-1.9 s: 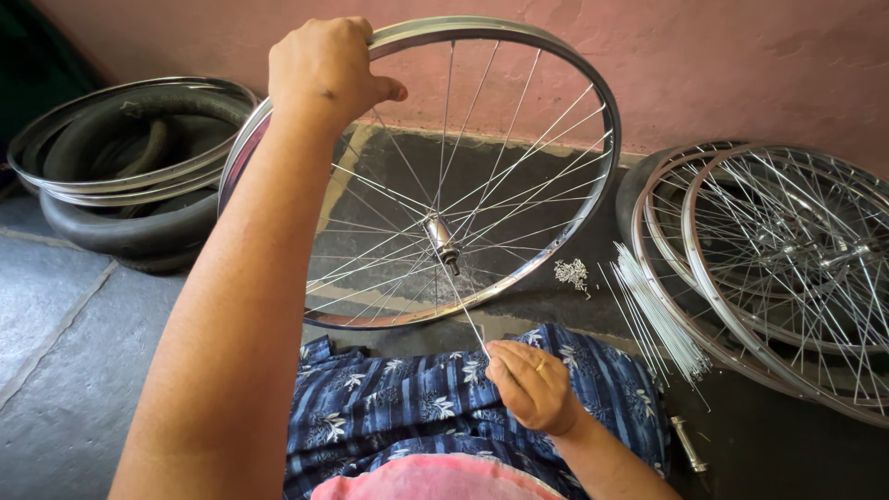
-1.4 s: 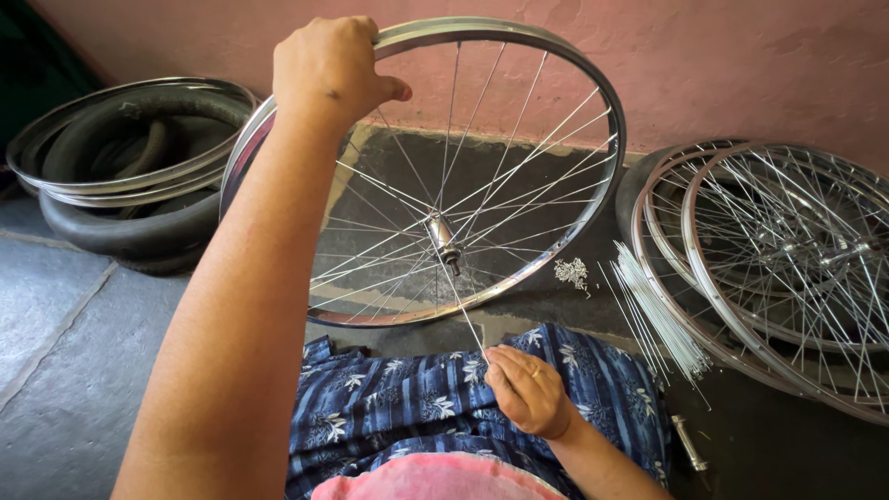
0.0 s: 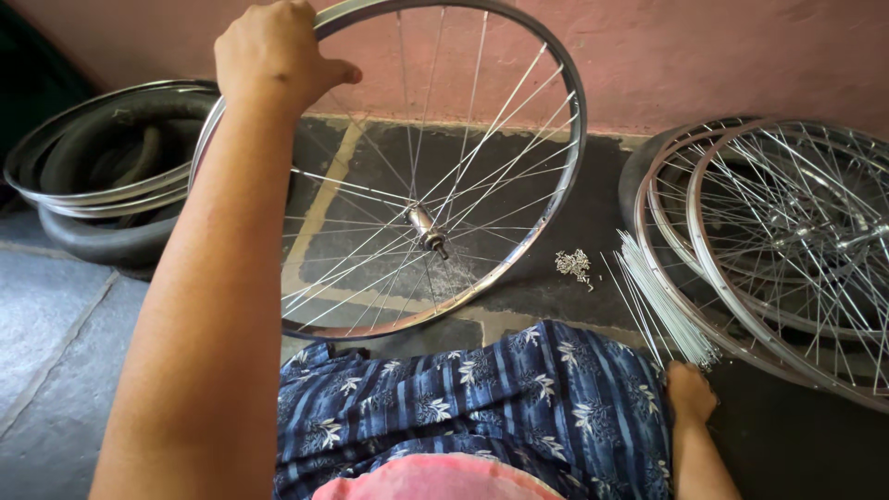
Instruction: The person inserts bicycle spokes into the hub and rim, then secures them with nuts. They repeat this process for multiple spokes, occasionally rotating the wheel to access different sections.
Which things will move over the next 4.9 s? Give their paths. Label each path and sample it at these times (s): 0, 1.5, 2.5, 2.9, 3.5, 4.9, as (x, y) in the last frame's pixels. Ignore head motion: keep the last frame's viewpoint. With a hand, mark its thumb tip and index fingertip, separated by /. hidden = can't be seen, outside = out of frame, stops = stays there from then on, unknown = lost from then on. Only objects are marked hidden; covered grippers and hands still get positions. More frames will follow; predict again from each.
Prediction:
partly laced bicycle wheel: (400, 178) (387, 191) (385, 192) (388, 189) (396, 185) (440, 176)
thin steel spoke: (661, 331) (457, 308) (438, 283) (438, 283) (441, 284) hidden
left hand: (356, 79)/(306, 36) (326, 102)/(270, 69) (322, 99)/(267, 56) (329, 99)/(274, 66) (346, 94)/(295, 40) (453, 65)/(417, 21)
right hand: (668, 355)/(669, 359) (491, 361)/(497, 355) (475, 326)/(473, 319) (476, 325)/(473, 318) (470, 326)/(470, 318) (652, 358)/(661, 358)

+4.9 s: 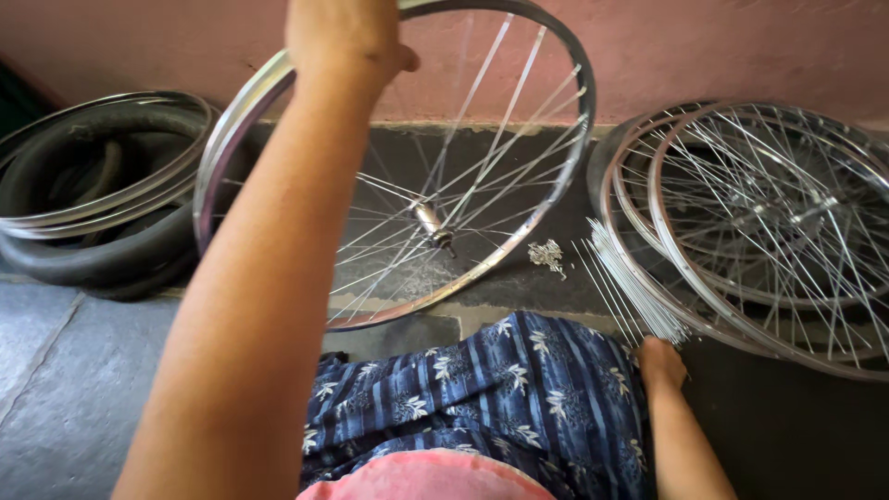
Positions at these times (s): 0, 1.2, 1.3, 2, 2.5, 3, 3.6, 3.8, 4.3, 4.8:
partly laced bicycle wheel: (408, 175) (372, 185) (368, 188) (372, 187) (373, 186) (376, 190) stops
thin steel spoke: hidden (634, 299) (637, 299) (449, 315) (447, 310) (432, 299) (421, 297) (425, 295) (418, 277) (412, 267)
left hand: (412, 63)/(373, 21) (328, 83)/(277, 42) (320, 83)/(266, 43) (326, 87)/(276, 49) (334, 87)/(285, 52) (338, 94)/(289, 59) (329, 98)/(281, 66) (327, 96)/(277, 66) (338, 96)/(287, 63) (335, 94)/(288, 63)
right hand: (632, 342)/(641, 342) (650, 337)/(663, 330) (663, 332)/(672, 332) (511, 391)/(502, 365) (506, 386)/(497, 357) (471, 365)/(462, 336) (454, 367)/(444, 336) (457, 362)/(452, 332) (437, 327)/(431, 298) (415, 318)/(420, 293)

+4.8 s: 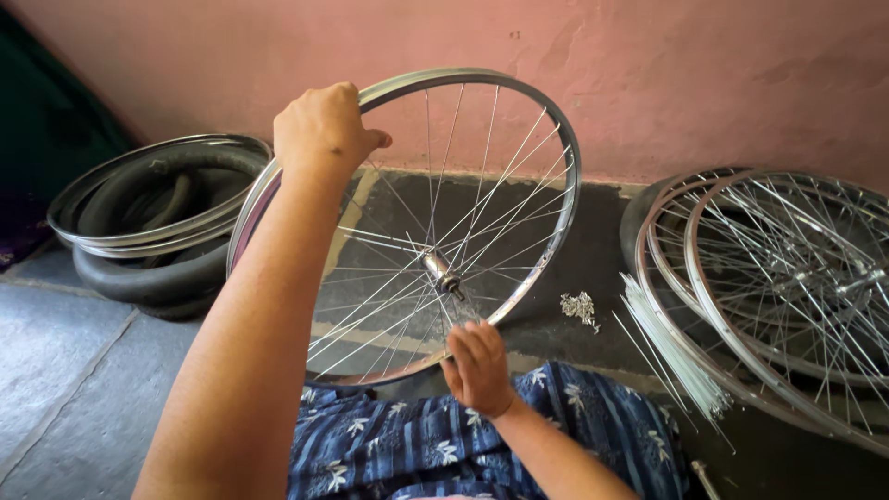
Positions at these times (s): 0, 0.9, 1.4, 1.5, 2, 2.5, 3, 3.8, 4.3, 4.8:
partly laced bicycle wheel: (414, 236) (420, 220) (422, 218) (426, 216) (460, 207) (363, 244) (376, 231) (375, 226) (387, 207) (401, 218)
thin steel spoke: hidden hidden hidden hidden hidden (463, 193) (463, 193) (510, 288) (509, 275) (513, 261)
thin steel spoke: (444, 308) hidden hidden hidden hidden (480, 203) (480, 203) (507, 286) (503, 275) (511, 267)
left hand: (389, 145)/(350, 118) (423, 103)/(384, 77) (425, 104)/(386, 74) (437, 106)/(388, 79) (423, 43)/(401, 68) (338, 84)/(339, 62) (354, 115)/(389, 79) (377, 88)/(370, 58) (271, 247)/(226, 191) (308, 173)/(291, 110)
right hand: (443, 359)/(450, 334) (454, 331)/(475, 300) (461, 322)/(479, 286) (474, 316)/(489, 290) (674, 276)/(673, 262) (457, 394)/(444, 357) (472, 313)/(482, 278) (492, 299)/(489, 289) (496, 285)/(492, 280) (526, 275)/(518, 277)

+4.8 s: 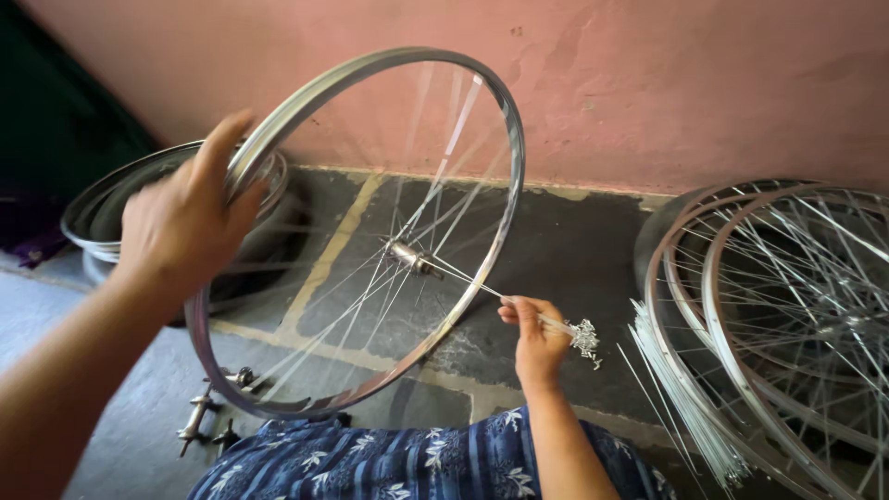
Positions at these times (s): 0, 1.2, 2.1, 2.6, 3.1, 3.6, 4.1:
partly laced bicycle wheel: (367, 239) (353, 259) (354, 270) (352, 275) stops
thin steel spoke: (489, 292) (431, 315) stops
thin steel spoke: (497, 293) (358, 364) (406, 180) (409, 194) (407, 192) (400, 193) (395, 191)
left hand: (261, 192)/(240, 124) (333, 104)/(333, 77) (337, 147)/(328, 113) (309, 166)/(310, 125) (289, 187)/(288, 146) stops
right hand: (521, 299)/(513, 299) (373, 371)/(369, 361) (404, 191)/(408, 183) (410, 194)/(406, 198) (415, 198)/(411, 191) (399, 109)/(407, 144) (395, 103)/(408, 129)

